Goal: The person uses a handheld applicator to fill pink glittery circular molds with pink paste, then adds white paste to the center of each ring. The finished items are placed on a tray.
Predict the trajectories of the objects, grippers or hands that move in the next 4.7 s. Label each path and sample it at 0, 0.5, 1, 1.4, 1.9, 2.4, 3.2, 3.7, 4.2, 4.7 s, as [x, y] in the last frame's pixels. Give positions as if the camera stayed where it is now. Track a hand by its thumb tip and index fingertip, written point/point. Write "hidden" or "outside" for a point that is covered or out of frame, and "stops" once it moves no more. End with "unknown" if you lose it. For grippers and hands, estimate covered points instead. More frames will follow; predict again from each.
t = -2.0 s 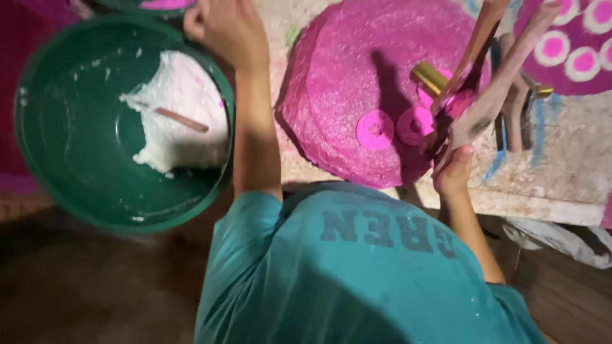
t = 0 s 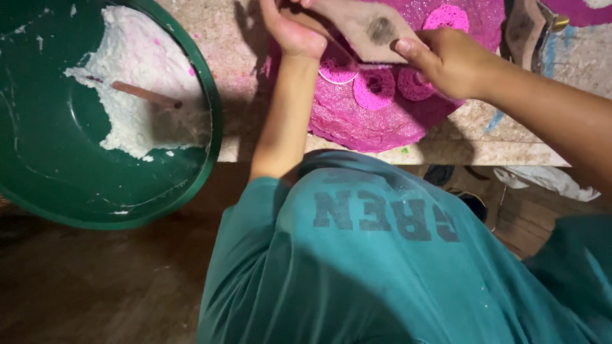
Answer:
wooden dough press with brass cylinder: [363, 31] [349, 29] [370, 11] [388, 12] [460, 35] [464, 44] [107, 239] outside outside outside
thin white plastic ring mold: [337, 63] [337, 63] [337, 63] [337, 63] [335, 61] outside [316, 4] stops
right hand: [398, 46]/[415, 61] [381, 48]/[389, 62] [403, 30]/[415, 48] [412, 26]/[416, 49] [488, 76]/[445, 84] [470, 110]/[446, 91] [178, 277]/[199, 218] outside outside outside

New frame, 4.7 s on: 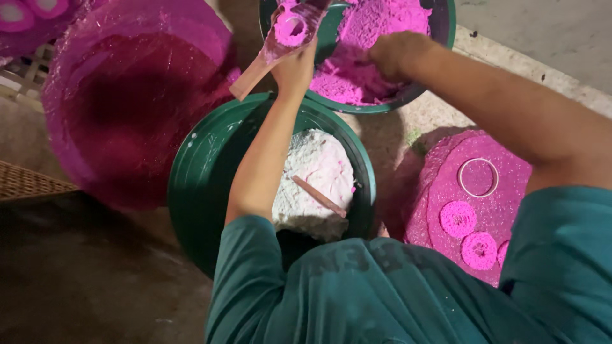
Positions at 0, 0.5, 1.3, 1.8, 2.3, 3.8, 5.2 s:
wooden dough press with brass cylinder: [290, 29] [292, 29] [339, 73] [338, 61] [369, 91] [380, 85] outside
wooden-handled knife coated in pink paste: [363, 63] [410, 94] [437, 113] [410, 121] [458, 126] hidden hidden
round tray with pink mesh mats: [488, 205] [488, 205] [488, 205] [488, 205] [488, 205] [488, 205] [503, 191]
left hand: [312, 31]/[302, 26] [311, 39]/[294, 16] [347, 98]/[341, 78] [346, 78]/[345, 43] [363, 93]/[373, 63] [370, 123]/[376, 127] [470, 152]/[459, 127]
right hand: [389, 69]/[363, 65] [445, 107]/[425, 94] [486, 150]/[477, 123] [428, 152]/[419, 127] [477, 138]/[466, 123] unknown

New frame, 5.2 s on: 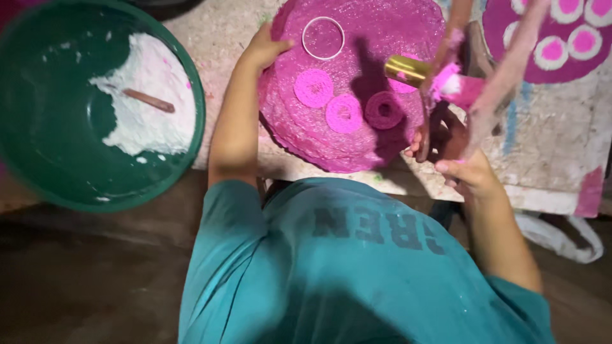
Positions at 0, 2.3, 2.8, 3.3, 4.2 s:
wooden dough press with brass cylinder: [457, 86] [357, 73] [341, 81] [361, 63] [428, 65]
thin white plastic ring mold: [323, 38] [323, 38] [323, 38] [323, 38] [324, 102]
right hand: [438, 171]/[425, 117] [388, 91]/[403, 107] [372, 97]/[377, 119] [390, 84]/[395, 99] [453, 91]/[417, 102]

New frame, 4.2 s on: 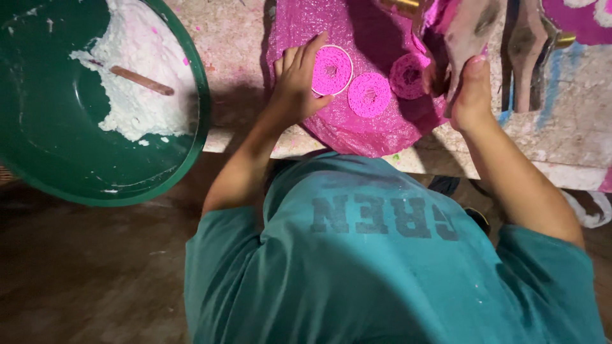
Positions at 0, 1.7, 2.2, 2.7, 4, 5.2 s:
wooden dough press with brass cylinder: [454, 29] [405, 7] [388, 10] outside [365, 242] outside
thin white plastic ring mold: [330, 71] [307, 8] stops
right hand: [482, 62]/[436, 73] [436, 26]/[449, 51] [422, 31]/[432, 53] [438, 2]/[451, 14] [429, 183]/[444, 174] outside

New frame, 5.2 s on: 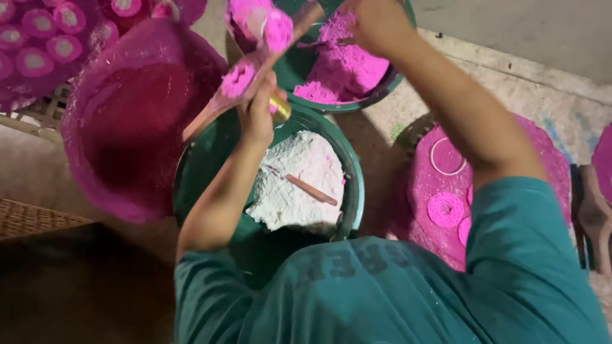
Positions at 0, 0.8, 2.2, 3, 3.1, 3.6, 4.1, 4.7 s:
wooden dough press with brass cylinder: [251, 69] [234, 49] [262, 30] [290, 37] [316, 51] [357, 84] [344, 51] [368, 77]
wooden-handled knife coated in pink paste: [330, 43] [330, 37] [370, 52] [424, 29] [425, 27] [423, 79] [402, 109] [461, 91]
left hand: [269, 79]/[275, 72] [256, 46]/[260, 43] [281, 35]/[279, 31] [305, 38]/[298, 21] [333, 51]/[318, 32] [365, 88]/[360, 70] [358, 65]/[350, 33] [371, 90]/[368, 43]
right hand: [348, 33]/[350, 20] [352, 42]/[351, 32] [390, 64]/[376, 54] [456, 44]/[429, 34] [461, 41]/[434, 30] [442, 91]/[411, 74] [424, 127]/[416, 102] [476, 102]/[463, 82]

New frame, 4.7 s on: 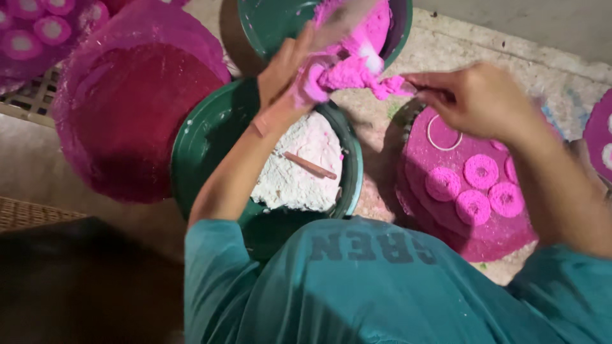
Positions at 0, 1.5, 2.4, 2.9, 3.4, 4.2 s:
wooden dough press with brass cylinder: [314, 72] [298, 59] [242, 27] [404, 90] [419, 180] outside
wooden-handled knife coated in pink paste: [397, 88] [430, 73] [354, 93] [352, 12] hidden hidden
round tray with pink mesh mats: [473, 177] [473, 177] [473, 177] [473, 177] [473, 177] [438, 141]
left hand: [319, 85]/[310, 35] [317, 71]/[306, 38] [263, 42]/[259, 33] [373, 138]/[384, 135] [433, 194]/[439, 180] [387, 112]/[389, 98]
right hand: [415, 99]/[403, 78] [452, 104]/[437, 76] [376, 111]/[362, 93] [495, 27]/outside [455, 212]/[463, 186] outside/[594, 205]

